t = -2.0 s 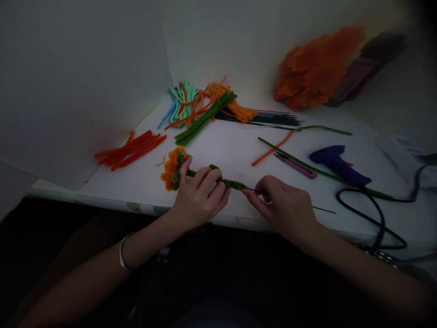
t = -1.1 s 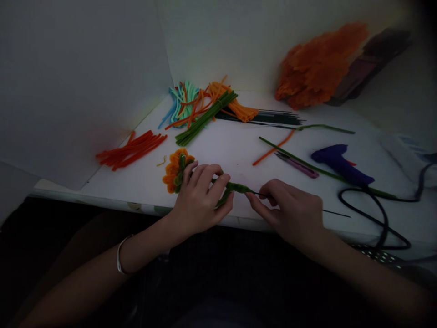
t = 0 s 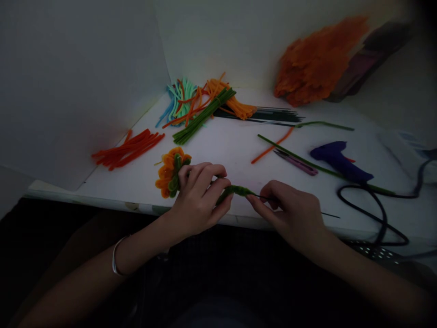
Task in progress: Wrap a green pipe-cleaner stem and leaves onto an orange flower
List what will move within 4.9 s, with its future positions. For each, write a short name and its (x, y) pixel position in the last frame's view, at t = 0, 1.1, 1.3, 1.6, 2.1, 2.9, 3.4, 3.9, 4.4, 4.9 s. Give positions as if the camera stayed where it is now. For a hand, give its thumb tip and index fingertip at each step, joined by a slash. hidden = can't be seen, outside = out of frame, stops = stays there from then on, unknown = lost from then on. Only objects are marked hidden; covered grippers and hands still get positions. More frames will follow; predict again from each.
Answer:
long green pipe cleaner: (322, 169) (322, 169) (319, 165) (327, 160) (270, 169) (272, 160) (273, 159) (268, 164) (275, 175) (280, 185)
right hand: (250, 198)/(268, 205) (289, 142)/(288, 141) (274, 142)/(281, 145) (297, 112)/(287, 103) (258, 186)/(245, 186) (239, 189)/(243, 186) (241, 191)/(243, 185) (246, 187)/(244, 182) (241, 190)/(238, 194) (243, 186)/(238, 187)

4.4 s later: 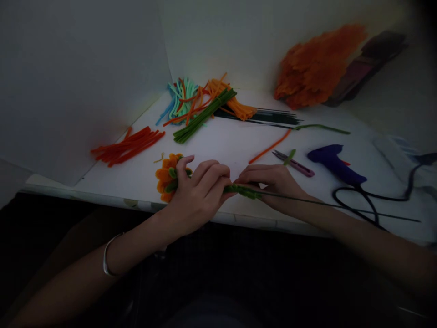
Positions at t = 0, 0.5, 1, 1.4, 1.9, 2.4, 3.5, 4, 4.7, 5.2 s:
orange pipe-cleaner flower with green leaves and wire stem: (232, 188) (233, 187) (229, 184) (227, 182) (227, 185) (234, 198) (230, 186) (234, 198) (230, 193) (231, 194)
long green pipe cleaner: (274, 173) (282, 181) (284, 181) (284, 183) (254, 223) (303, 163) (284, 216) (292, 214) (267, 236) (284, 208)
left hand: (231, 188)/(227, 186) (231, 190)/(230, 185) (228, 185)/(225, 183) (226, 183)/(224, 182) (219, 183)/(222, 184) (230, 195)/(231, 197) (225, 187)/(229, 181) (231, 194)/(234, 194) (226, 189)/(229, 193) (230, 192)/(230, 194)
right hand: (240, 188)/(237, 192) (242, 185)/(237, 186) (247, 184)/(242, 186) (242, 194)/(235, 190) (241, 212)/(233, 209) (246, 186)/(243, 189) (250, 213)/(246, 217) (263, 203)/(256, 207) (251, 224)/(243, 223) (250, 208)/(245, 209)

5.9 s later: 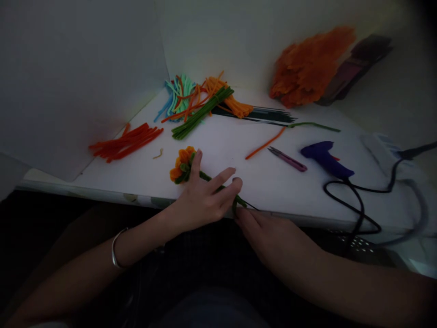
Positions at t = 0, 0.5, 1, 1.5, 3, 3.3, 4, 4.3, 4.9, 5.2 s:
orange pipe-cleaner flower with green leaves and wire stem: (225, 191) (237, 197) (238, 195) (228, 179) (232, 200) (241, 205) (232, 193) (231, 185) (235, 165) (225, 168)
long green pipe cleaner: (238, 214) (250, 194) (247, 188) (234, 203) (257, 208) (259, 210) (254, 197) (254, 196) (240, 221) (234, 211)
left hand: (232, 192)/(234, 195) (234, 197)/(236, 197) (238, 199)/(240, 195) (227, 181)/(229, 180) (234, 201)/(239, 202) (233, 199)/(240, 201) (230, 193)/(228, 192) (230, 188)/(235, 181) (236, 177)/(234, 170) (222, 163)/(224, 167)
right hand: (255, 222)/(240, 223) (250, 195)/(251, 203) (250, 188)/(249, 193) (250, 210)/(240, 211) (279, 212)/(265, 217) (256, 207)/(264, 218) (254, 212)/(240, 193) (258, 203)/(251, 198) (259, 193)/(256, 198) (247, 196)/(244, 197)

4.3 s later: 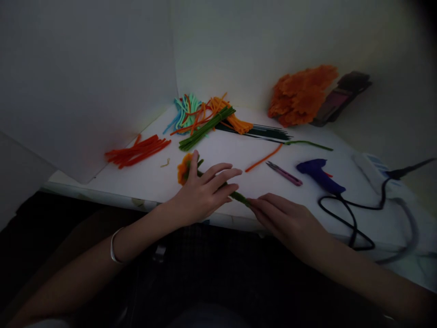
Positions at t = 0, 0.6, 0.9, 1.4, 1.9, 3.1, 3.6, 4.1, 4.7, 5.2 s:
orange pipe-cleaner flower with green leaves and wire stem: (232, 194) (238, 176) (227, 179) (229, 181) (231, 190) (233, 196) (242, 180) (242, 177) (234, 184) (233, 185)
long green pipe cleaner: (253, 206) (240, 227) (235, 218) (236, 217) (240, 222) (245, 227) (255, 193) (269, 185) (270, 198) (265, 196)
left hand: (231, 197)/(237, 190) (237, 186)/(236, 180) (225, 174)/(227, 177) (230, 186)/(230, 184) (229, 193)/(234, 191) (232, 186)/(230, 187) (221, 168)/(231, 173) (239, 195)/(241, 178) (228, 180)/(233, 181) (228, 179)/(232, 182)
right hand: (257, 212)/(251, 207) (257, 203)/(255, 206) (247, 205)/(244, 206) (247, 206)/(244, 195) (236, 183)/(237, 176) (239, 193)/(235, 182) (251, 194)/(249, 193) (259, 189)/(256, 183) (249, 194)/(248, 191) (251, 194)/(250, 192)

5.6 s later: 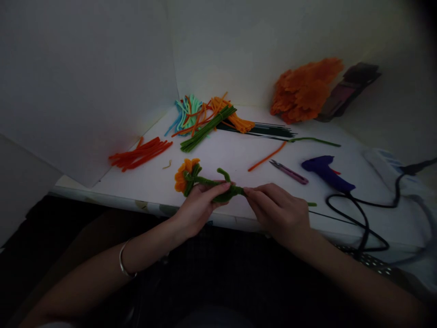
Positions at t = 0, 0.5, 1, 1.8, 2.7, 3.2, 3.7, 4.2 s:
orange pipe-cleaner flower with green leaves and wire stem: (231, 189) (268, 155) (249, 173) (252, 176) (252, 176) (252, 176) (252, 176) (235, 189)
long green pipe cleaner: (273, 199) (306, 176) (274, 184) (303, 203) (303, 203) (303, 203) (303, 203) (259, 243)
left hand: (231, 183)/(234, 184) (230, 193)/(243, 184) (241, 200)/(255, 196) (246, 203)/(253, 197) (246, 210)/(245, 220) (233, 204)/(238, 202) (240, 198)/(242, 195) (247, 196)/(241, 212)
right hand: (251, 195)/(248, 194) (277, 170)/(281, 169) (259, 183)/(263, 181) (282, 188)/(283, 180) (300, 210)/(295, 200) unknown

